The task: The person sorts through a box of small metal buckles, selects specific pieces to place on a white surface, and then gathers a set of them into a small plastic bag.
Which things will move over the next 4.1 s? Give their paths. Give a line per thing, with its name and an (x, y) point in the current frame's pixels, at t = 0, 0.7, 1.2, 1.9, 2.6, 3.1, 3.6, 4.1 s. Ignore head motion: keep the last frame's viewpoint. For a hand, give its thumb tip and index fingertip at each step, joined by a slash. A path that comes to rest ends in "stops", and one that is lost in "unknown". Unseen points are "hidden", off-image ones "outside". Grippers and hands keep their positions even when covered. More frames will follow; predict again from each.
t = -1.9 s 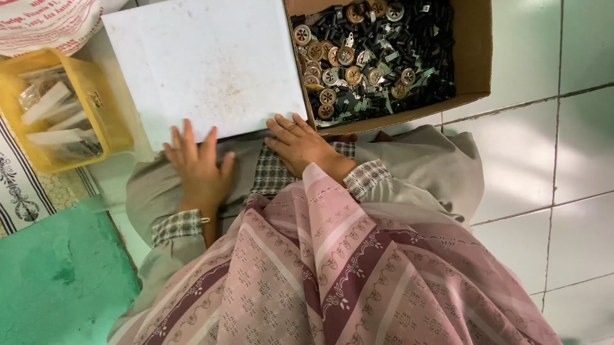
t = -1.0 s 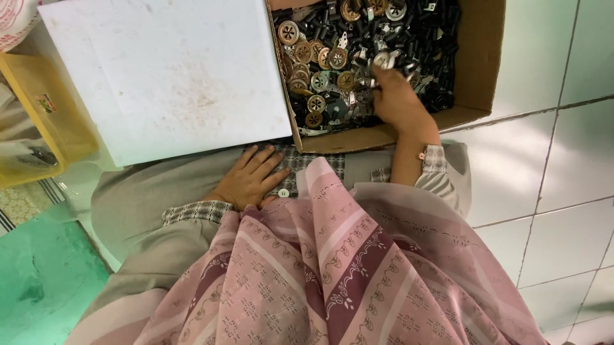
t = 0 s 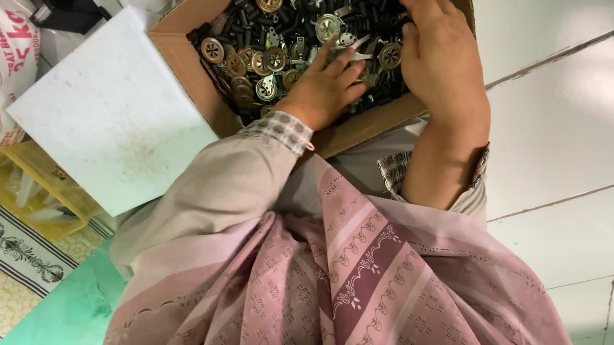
small silver metal buckle plate: hidden hidden hidden hidden (171, 192) (150, 187) (129, 182) (129, 182)
left hand: (347, 101)/(361, 83) (289, 79)/(290, 71) (328, 84)/(327, 82) (306, 121)/(308, 113) (177, 201)/(174, 195) (141, 218)/(119, 210) (223, 203)/(221, 195) (282, 129)/(291, 111)
right hand: (413, 32)/outside (362, 60)/(342, 25) (360, 80)/(357, 71) (340, 103)/(340, 99) (182, 189)/(180, 178) (143, 194)/(138, 193) (299, 150)/(284, 143) (332, 90)/(324, 81)

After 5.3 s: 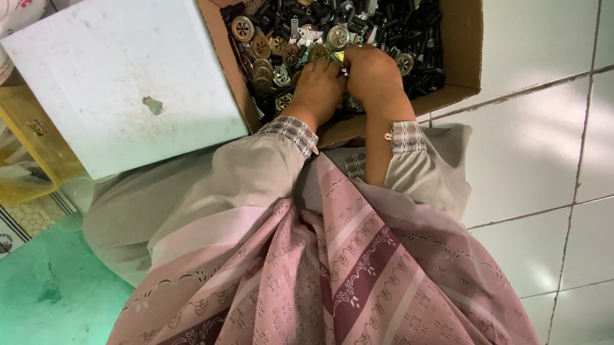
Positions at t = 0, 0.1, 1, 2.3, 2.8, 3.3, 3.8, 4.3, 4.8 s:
left hand: (335, 86)/(339, 82) (337, 89)/(339, 81) (272, 134)/(273, 136) (268, 119)/(271, 121) (289, 105)/(292, 105) (294, 90)/(299, 94) (304, 96)/(305, 85) (304, 93)/(307, 88) (309, 102)/(313, 89)
right hand: (357, 76)/(351, 66) (352, 72)/(349, 63) (292, 121)/(280, 118) (348, 96)/(339, 92) (336, 92)/(333, 92) (336, 88)/(338, 87) (349, 81)/(347, 76) (350, 79)/(350, 70) (342, 78)/(343, 73)

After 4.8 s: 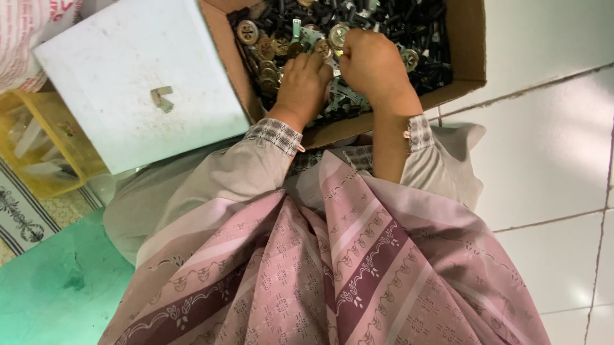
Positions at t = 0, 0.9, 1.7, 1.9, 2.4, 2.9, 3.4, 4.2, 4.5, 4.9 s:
small silver metal buckle plate: hidden (180, 112) (144, 105) (139, 119) stops
small silver metal buckle plate: hidden (203, 104) (161, 101) (156, 116) stops
left hand: (322, 85)/(326, 72) (182, 117)/(176, 115) (148, 110)/(139, 105) (183, 128)/(178, 129) (286, 94)/(289, 84) (352, 99)/(370, 58) (337, 94)/(350, 75) (348, 64)/(349, 67) (336, 65)/(341, 65) (333, 75)/(342, 60)
right hand: (351, 59)/(352, 54) (211, 106)/(207, 103) (173, 103)/(168, 99) (208, 121)/(201, 117) (373, 63)/(367, 48) (417, 39)/(410, 18) (379, 76)/(369, 58) (380, 73)/(373, 63) (375, 77)/(373, 71) (382, 59)/(384, 55)

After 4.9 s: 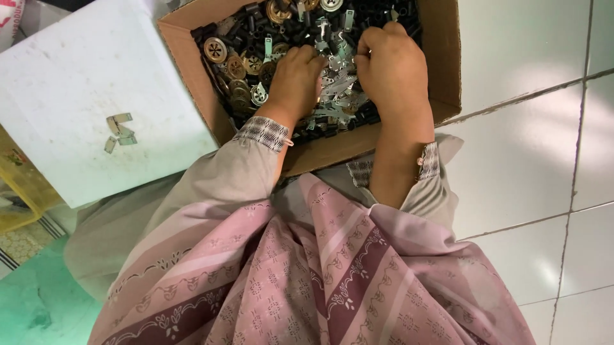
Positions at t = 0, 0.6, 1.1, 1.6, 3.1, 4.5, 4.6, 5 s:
small silver metal buckle plate: hidden hidden hidden hidden (92, 161) (54, 153) stops
left hand: (315, 77)/(324, 61) (315, 79)/(321, 71) (311, 83)/(320, 73) (329, 92)/(332, 78) (68, 169)/(65, 174) (298, 47)/(298, 41) (297, 48)/(298, 45) (289, 60)/(294, 60)
right hand: (366, 60)/(368, 57) (360, 57)/(359, 51) (356, 56)/(356, 52) (360, 59)/(357, 56) (94, 151)/(76, 153) (327, 56)/(336, 42) (326, 54)/(338, 42) (333, 46)/(338, 34)

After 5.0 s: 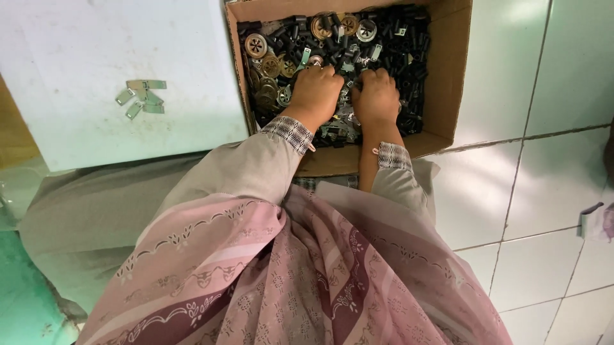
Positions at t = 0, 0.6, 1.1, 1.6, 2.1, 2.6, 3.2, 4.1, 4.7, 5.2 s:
small silver metal buckle plate: hidden (360, 87) (224, 116) (145, 113) (121, 97) stops
small silver metal buckle plate: hidden hidden hidden hidden hidden hidden hidden hidden (348, 88) (177, 120)
left hand: (328, 89)/(331, 91) (331, 107)/(332, 111) (164, 120)/(166, 125) (143, 110)/(142, 115) (211, 149)/(198, 157) (354, 87)/(348, 88) (342, 61)/(338, 63) (313, 133)/(312, 134) (299, 142)/(297, 144) (144, 111)/(146, 115)
right hand: (357, 91)/(363, 83) (367, 90)/(368, 89) (248, 113)/(241, 107) (179, 102)/(169, 99) (275, 124)/(261, 130) (397, 81)/(395, 67) (368, 84)/(367, 80) (362, 79)/(361, 73) (353, 86)/(354, 69) (218, 100)/(207, 82)

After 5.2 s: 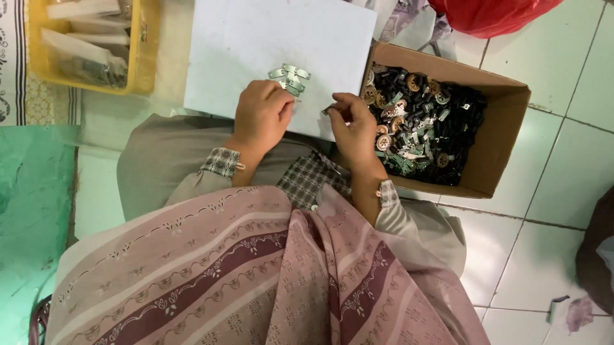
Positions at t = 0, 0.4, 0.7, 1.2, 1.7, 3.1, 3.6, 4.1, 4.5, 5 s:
small silver metal buckle plate: (327, 110) (287, 85) (288, 88) (292, 84) (297, 80) stops
small silver metal buckle plate: hidden hidden hidden hidden hidden hidden (410, 125) (407, 127) (414, 125) (303, 93)
small silver metal buckle plate: hidden hidden hidden hidden hidden hidden hidden hidden (387, 127) (288, 89)
left hand: (289, 98)/(290, 101) (283, 90)/(278, 94) (284, 92)/(280, 94) (297, 99)/(298, 95) (398, 123)/(397, 127) (372, 129)/(374, 131) (386, 131)/(387, 133) (384, 134)/(389, 132) (383, 129)/(388, 125) (281, 90)/(282, 86)
right hand: (330, 111)/(332, 96) (299, 90)/(298, 80) (299, 92)/(298, 84) (409, 140)/(414, 133) (410, 137)/(409, 133) (399, 130)/(403, 129) (412, 128)/(416, 124) (408, 132)/(412, 126) (417, 128)/(422, 121) (306, 96)/(308, 85)

